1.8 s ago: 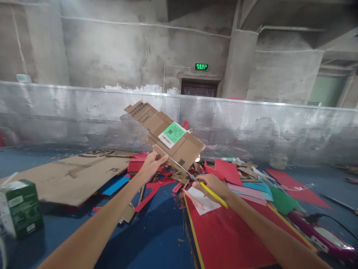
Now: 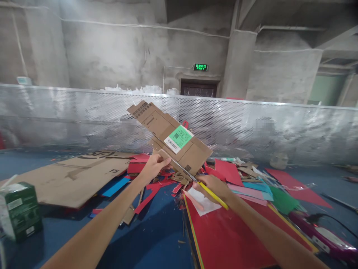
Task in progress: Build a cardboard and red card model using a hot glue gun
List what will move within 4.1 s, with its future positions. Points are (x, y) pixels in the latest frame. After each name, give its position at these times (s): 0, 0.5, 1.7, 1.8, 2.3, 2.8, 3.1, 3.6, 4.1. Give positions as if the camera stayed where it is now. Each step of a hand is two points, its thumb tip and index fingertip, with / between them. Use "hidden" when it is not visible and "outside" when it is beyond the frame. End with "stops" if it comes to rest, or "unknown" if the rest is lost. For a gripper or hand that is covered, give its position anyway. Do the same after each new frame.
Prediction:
cardboard sheet with green label: (172, 137) (172, 139) (174, 141) (175, 141) (176, 143) (174, 143) (176, 144) stops
left hand: (174, 160)/(171, 160) (173, 160)/(171, 160) (176, 163)/(174, 164) (176, 163)/(174, 164) (176, 162)/(172, 163) (162, 149)/(162, 152) (165, 150)/(166, 155) (165, 151)/(165, 156) (168, 153)/(166, 158)
right hand: (193, 185)/(196, 188) (190, 183)/(199, 191) (196, 187)/(194, 179) stops

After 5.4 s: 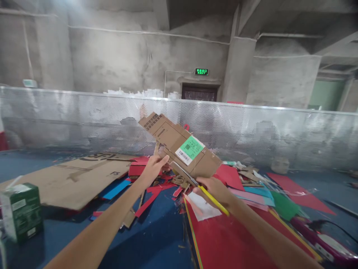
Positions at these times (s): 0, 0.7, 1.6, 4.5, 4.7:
cardboard sheet with green label: (181, 147) (183, 148) (183, 148) (158, 152) (158, 152)
left hand: (171, 156)/(169, 163) (174, 158)/(173, 163) (173, 156)/(170, 155) (173, 158)/(174, 158) (173, 158)/(174, 157)

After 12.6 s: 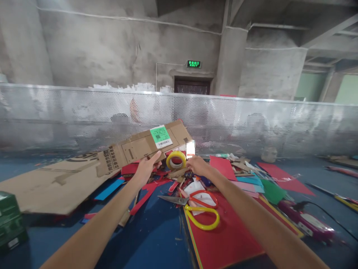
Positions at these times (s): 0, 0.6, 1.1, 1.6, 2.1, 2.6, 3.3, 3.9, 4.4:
cardboard sheet with green label: (148, 147) (163, 152) (165, 174) (157, 195) (155, 193) stops
narrow cardboard strip: hidden (199, 148) (200, 155) (192, 170) (192, 180) (185, 173) (183, 167) stops
left hand: (162, 152)/(161, 153) (170, 162)/(170, 167) (148, 220)/(184, 229) (171, 177)/(164, 177) (170, 177)/(168, 179) (180, 176)/(177, 181) (174, 170)/(175, 173) (173, 166)/(172, 174) (173, 170)/(173, 167)

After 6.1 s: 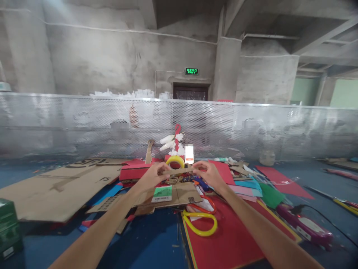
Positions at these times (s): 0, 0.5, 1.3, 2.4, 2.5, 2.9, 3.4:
narrow cardboard strip: (181, 171) (181, 173) (178, 178) (170, 178) stops
left hand: (171, 177)/(171, 173) (173, 174)/(171, 181) (174, 182)/(166, 184) (165, 182)/(161, 190) (163, 183)/(162, 189) (162, 185)/(164, 187) (166, 177)/(164, 182)
right hand: (193, 171)/(193, 167) (191, 173)/(191, 169) (188, 179)/(187, 176) (194, 161)/(190, 152) (193, 162)/(191, 152) (197, 155)/(195, 151) (181, 178)/(178, 178)

